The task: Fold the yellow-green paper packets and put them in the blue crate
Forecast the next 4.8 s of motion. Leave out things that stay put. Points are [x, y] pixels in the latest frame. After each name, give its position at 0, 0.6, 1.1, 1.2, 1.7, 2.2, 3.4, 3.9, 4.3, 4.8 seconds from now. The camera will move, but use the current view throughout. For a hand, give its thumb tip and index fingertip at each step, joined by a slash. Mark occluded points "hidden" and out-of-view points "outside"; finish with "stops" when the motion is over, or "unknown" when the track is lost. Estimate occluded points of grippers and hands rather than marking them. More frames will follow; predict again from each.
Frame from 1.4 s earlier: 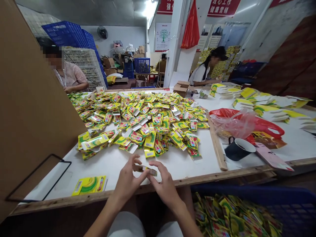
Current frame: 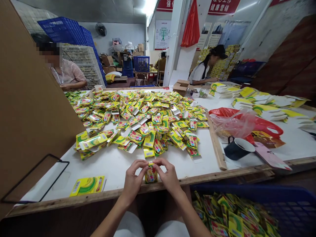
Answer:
yellow-green paper packet: [151, 174] [189, 180] hidden hidden hidden hidden hidden hidden hidden hidden
yellow-green paper packet: [88, 186] [88, 186] [119, 180] [133, 180] [150, 172] [150, 172] [150, 174] hidden hidden hidden
yellow-green paper packet: [149, 152] [149, 152] [149, 152] [149, 152] [149, 152] [149, 152] [149, 152] [151, 153] [148, 162] [151, 169]
left hand: [148, 167]/[149, 165] [116, 175]/[122, 163] [123, 170]/[124, 170] [139, 170]/[140, 167] [144, 172]/[143, 166] [147, 166]/[150, 164] [148, 170]/[149, 163] [154, 156]/[147, 148] [139, 166]/[143, 166] [148, 168]/[146, 158]
right hand: [154, 164]/[153, 164] [193, 171]/[190, 169] [156, 177]/[153, 168] [145, 178]/[145, 163] [154, 166]/[153, 163] [154, 164]/[150, 162] [156, 168]/[153, 166] [179, 177]/[177, 177] [159, 169]/[160, 165] [156, 168]/[158, 159]

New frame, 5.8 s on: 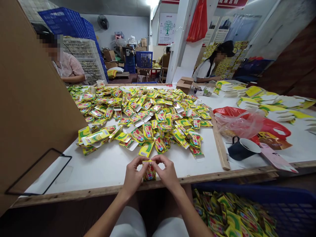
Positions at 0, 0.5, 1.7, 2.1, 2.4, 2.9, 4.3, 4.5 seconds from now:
yellow-green paper packet: [138, 136] [138, 136] [138, 136] [138, 136] [138, 136] [138, 136] [150, 169] [151, 171]
right hand: [153, 161]/[151, 161] [153, 165]/[151, 163] [156, 168]/[156, 159] [153, 161]/[151, 157] [150, 160]/[149, 159] [154, 164]/[152, 163] [156, 161]/[154, 158] [155, 165]/[152, 163]

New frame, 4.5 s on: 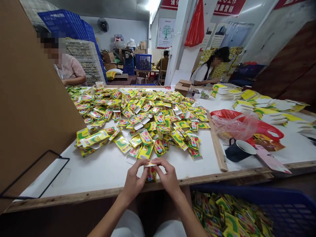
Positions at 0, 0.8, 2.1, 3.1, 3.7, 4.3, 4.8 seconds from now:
yellow-green paper packet: [146, 151] [146, 151] [149, 160] [147, 170] [145, 174] [201, 192] hidden
left hand: [147, 169]/[149, 165] [148, 162]/[147, 162] [145, 163]/[141, 157] [144, 165]/[146, 159] [145, 162]/[145, 162] [140, 156]/[138, 149] [125, 156]/[125, 151]
right hand: [155, 167]/[152, 165] [153, 159]/[152, 162] [157, 164]/[158, 160] [154, 162]/[150, 158] [149, 161]/[148, 163] [199, 177]/[199, 176] [165, 179]/[163, 182]

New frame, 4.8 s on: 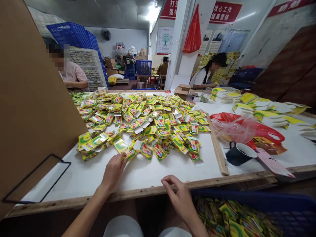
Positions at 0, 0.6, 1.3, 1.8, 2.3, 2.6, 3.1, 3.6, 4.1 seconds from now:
yellow-green paper packet: [129, 155] [149, 172] [154, 174] [155, 175] [198, 189] hidden hidden hidden hidden
yellow-green paper packet: [145, 149] [145, 149] [145, 149] [145, 149] [145, 149] [145, 158] [154, 174] stops
left hand: [126, 160]/[126, 155] [142, 171]/[143, 161] [151, 166]/[152, 161] [154, 165]/[154, 165] [138, 163]/[133, 159] [137, 161]/[139, 160] [147, 168]/[150, 165] [152, 168]/[153, 167] [151, 169]/[153, 167]
right hand: [165, 182]/[163, 185] [151, 170]/[154, 162] [160, 165]/[158, 159] [158, 164]/[157, 165] [195, 175]/[192, 175] [181, 177]/[177, 176] [159, 169]/[157, 163] [158, 168]/[156, 167] [158, 166]/[156, 166]

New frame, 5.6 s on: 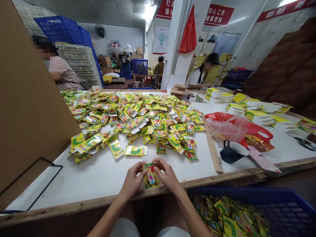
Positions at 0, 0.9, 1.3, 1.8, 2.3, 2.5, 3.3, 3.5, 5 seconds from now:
yellow-green paper packet: [151, 175] [151, 178] [151, 176] [207, 189] hidden hidden hidden hidden hidden
yellow-green paper packet: [136, 151] [136, 151] [136, 151] [136, 149] [145, 164] [151, 173] [151, 171] [156, 175] [164, 178]
left hand: [147, 170]/[148, 166] [151, 168]/[151, 166] [150, 165]/[150, 165] [142, 160]/[144, 150] [150, 166]/[143, 153] [155, 175]/[148, 160] [155, 173]/[152, 158] [153, 170]/[150, 162] [142, 165]/[143, 157]
right hand: [155, 168]/[152, 164] [153, 167]/[152, 166] [154, 163]/[152, 165] [199, 172]/[198, 172] [161, 173]/[161, 170] [159, 169]/[162, 163] [160, 171]/[157, 168] [160, 169]/[163, 161] [170, 169]/[167, 169]

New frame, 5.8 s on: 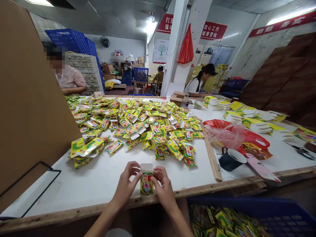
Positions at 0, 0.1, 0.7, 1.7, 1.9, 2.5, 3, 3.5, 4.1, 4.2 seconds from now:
yellow-green paper packet: [147, 181] [147, 183] [148, 184] [198, 200] hidden hidden hidden hidden hidden hidden
yellow-green paper packet: hidden hidden hidden [159, 138] [160, 139] [154, 174] [147, 181] [147, 183] [154, 182] [185, 194]
left hand: [142, 172]/[140, 166] [143, 176]/[144, 170] [147, 175]/[149, 173] [151, 158]/[150, 147] [156, 144]/[161, 139] [151, 187]/[155, 175] [145, 174]/[146, 172] [145, 171]/[146, 170] [139, 170]/[140, 163] [126, 155]/[123, 147]
right hand: [152, 177]/[153, 171] [153, 178]/[154, 170] [152, 174]/[150, 173] [196, 183]/[195, 180] [185, 182]/[183, 182] [158, 170]/[164, 165] [153, 171]/[151, 173] [150, 170]/[148, 170] [161, 174]/[158, 175] [184, 180]/[182, 179]

